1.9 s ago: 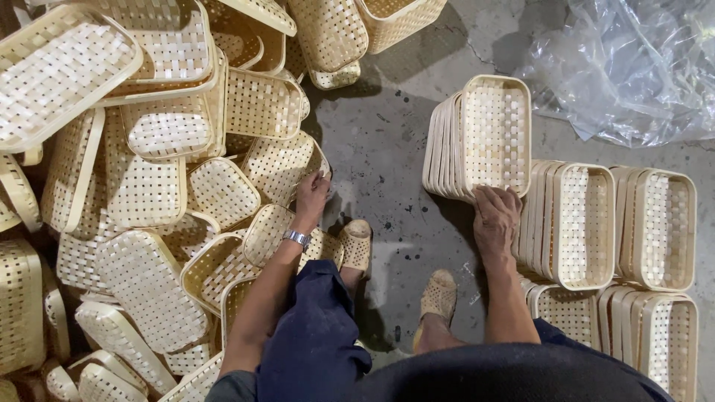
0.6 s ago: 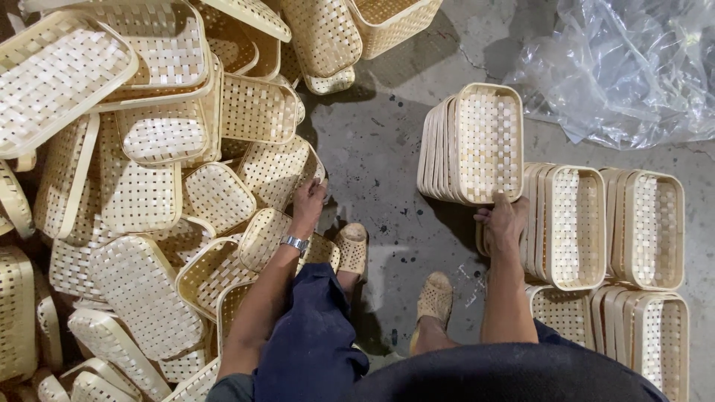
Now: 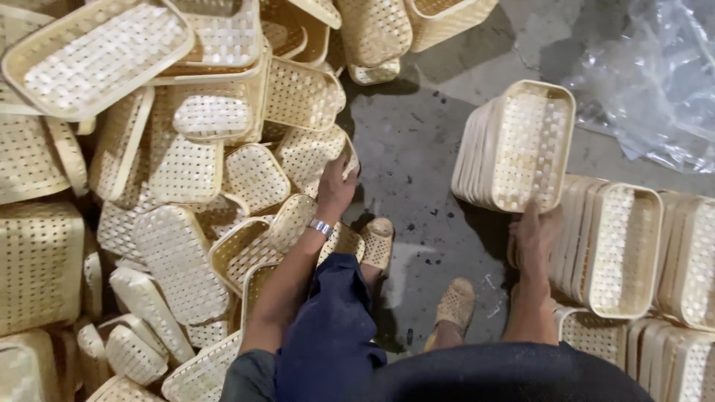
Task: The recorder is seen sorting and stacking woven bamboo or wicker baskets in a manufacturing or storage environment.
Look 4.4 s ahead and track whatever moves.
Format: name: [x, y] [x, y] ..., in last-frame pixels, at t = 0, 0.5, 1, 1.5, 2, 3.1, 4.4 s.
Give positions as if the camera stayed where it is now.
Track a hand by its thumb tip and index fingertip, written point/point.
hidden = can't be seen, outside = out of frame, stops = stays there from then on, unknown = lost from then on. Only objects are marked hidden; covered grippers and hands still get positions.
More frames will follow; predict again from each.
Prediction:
shallow woven bamboo basket: [313, 159] [330, 156] [392, 193] [399, 219] [409, 213] [390, 149] [372, 172]
rectangular woven bamboo basket: [299, 95] [299, 95] [299, 95] [299, 95] [299, 119] [340, 138] hidden
left hand: [355, 171]/[344, 154] [338, 172]/[294, 121] [401, 238]/[400, 216] [335, 154]/[331, 150] [349, 173]/[349, 148] [376, 208]/[379, 195] [331, 166]/[366, 162]
right hand: [532, 197]/[537, 202] [420, 231]/[425, 216] [432, 202]/[439, 185] [436, 232]/[437, 213] [452, 222]/[468, 197] [426, 177]/[444, 163] [407, 195]/[414, 193]

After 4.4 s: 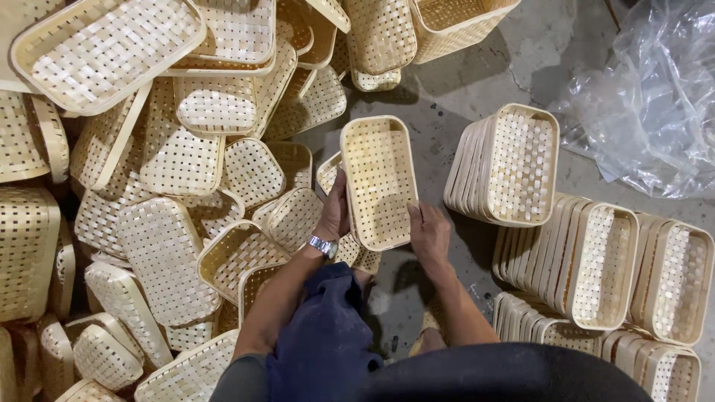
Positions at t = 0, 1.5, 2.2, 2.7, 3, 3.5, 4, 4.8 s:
shallow woven bamboo basket: [380, 182] [321, 173] hidden hidden hidden hidden hidden hidden
pale woven bamboo basket: [330, 174] [370, 170] [353, 174] [431, 191] [586, 172] [552, 178] stops
narrow woven bamboo basket: [252, 172] [252, 172] [252, 172] [252, 172] [239, 168] [248, 167] [334, 164] [365, 176]
left hand: [338, 172]/[371, 172] [306, 166]/[339, 162] [305, 166]/[343, 158] [341, 173]/[338, 147] [273, 216]/[281, 186] [282, 213]/[266, 180] [337, 222]/[329, 187] [360, 225]/[351, 193]
right hand: [411, 208]/[417, 206] [404, 159]/[403, 162] [382, 165]/[390, 172] [447, 231]/[444, 214] [573, 217]/[580, 203] [561, 214]/[556, 207] [561, 207]/[593, 197] [504, 227]/[504, 220]

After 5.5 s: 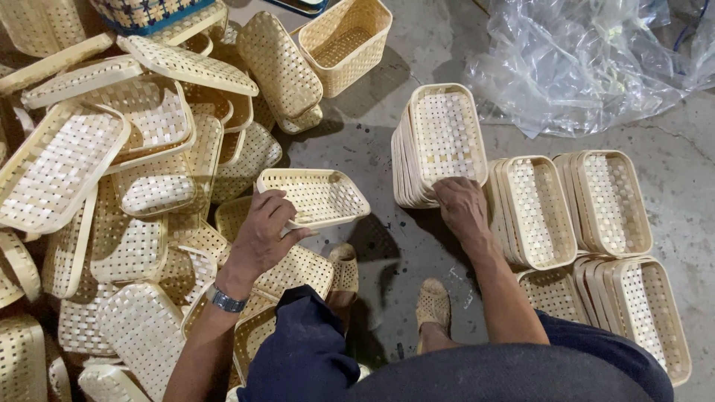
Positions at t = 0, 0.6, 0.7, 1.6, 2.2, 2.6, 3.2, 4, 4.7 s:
narrow woven bamboo basket: [313, 198] [341, 214] [355, 230] [370, 241] [340, 223] [306, 267] [328, 219] [300, 211] [304, 218]
tan woven bamboo basket: [293, 271] [293, 271] [293, 271] [280, 254] [258, 216] [287, 205] [267, 225] hidden hidden
open-weave bamboo basket: [205, 314] [205, 314] [205, 314] [205, 314] [229, 189] [264, 204] hidden hidden hidden
left hand: [309, 236]/[295, 216] [315, 248]/[302, 230] [317, 257]/[305, 236] [277, 289]/[284, 267] [217, 204]/[205, 197] [250, 207]/[249, 208] [245, 207]/[261, 208] [249, 215]/[284, 194] [253, 215]/[284, 200]
right hand: [436, 191]/[433, 186] [382, 226]/[382, 206] [370, 233]/[380, 199] [403, 248]/[397, 249] [385, 235]/[378, 232] [351, 221]/[345, 211] [377, 209]/[374, 209] [350, 212]/[353, 214] [344, 204]/[357, 196]

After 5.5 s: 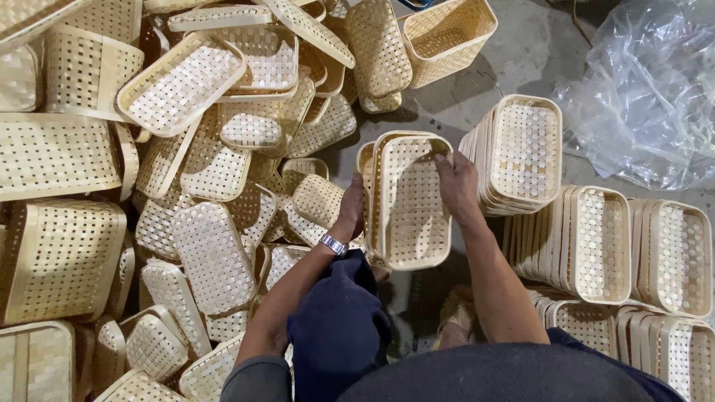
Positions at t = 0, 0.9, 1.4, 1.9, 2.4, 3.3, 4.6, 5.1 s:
narrow woven bamboo basket: [414, 201] [396, 195] [394, 191] [448, 254] [460, 252] [475, 270] stops
small woven bamboo basket: hidden hidden hidden [379, 207] [379, 207] [379, 207] [407, 217] [372, 206]
whitish woven bamboo basket: hidden hidden hidden [377, 237] [377, 237] [377, 237] [331, 227] [353, 211]
left hand: [354, 176]/[380, 190] [348, 173]/[376, 181] [350, 175]/[376, 173] [354, 196]/[354, 202] [361, 216]/[357, 216] [348, 222]/[315, 205] [327, 229]/[283, 227] [364, 196]/[363, 193]
right hand: [438, 158]/[439, 167] [428, 208]/[433, 212] [415, 228]/[418, 213] [451, 279]/[449, 281] [469, 278]/[482, 283] [488, 295]/[510, 302] [420, 236]/[426, 230] [389, 232]/[386, 219]

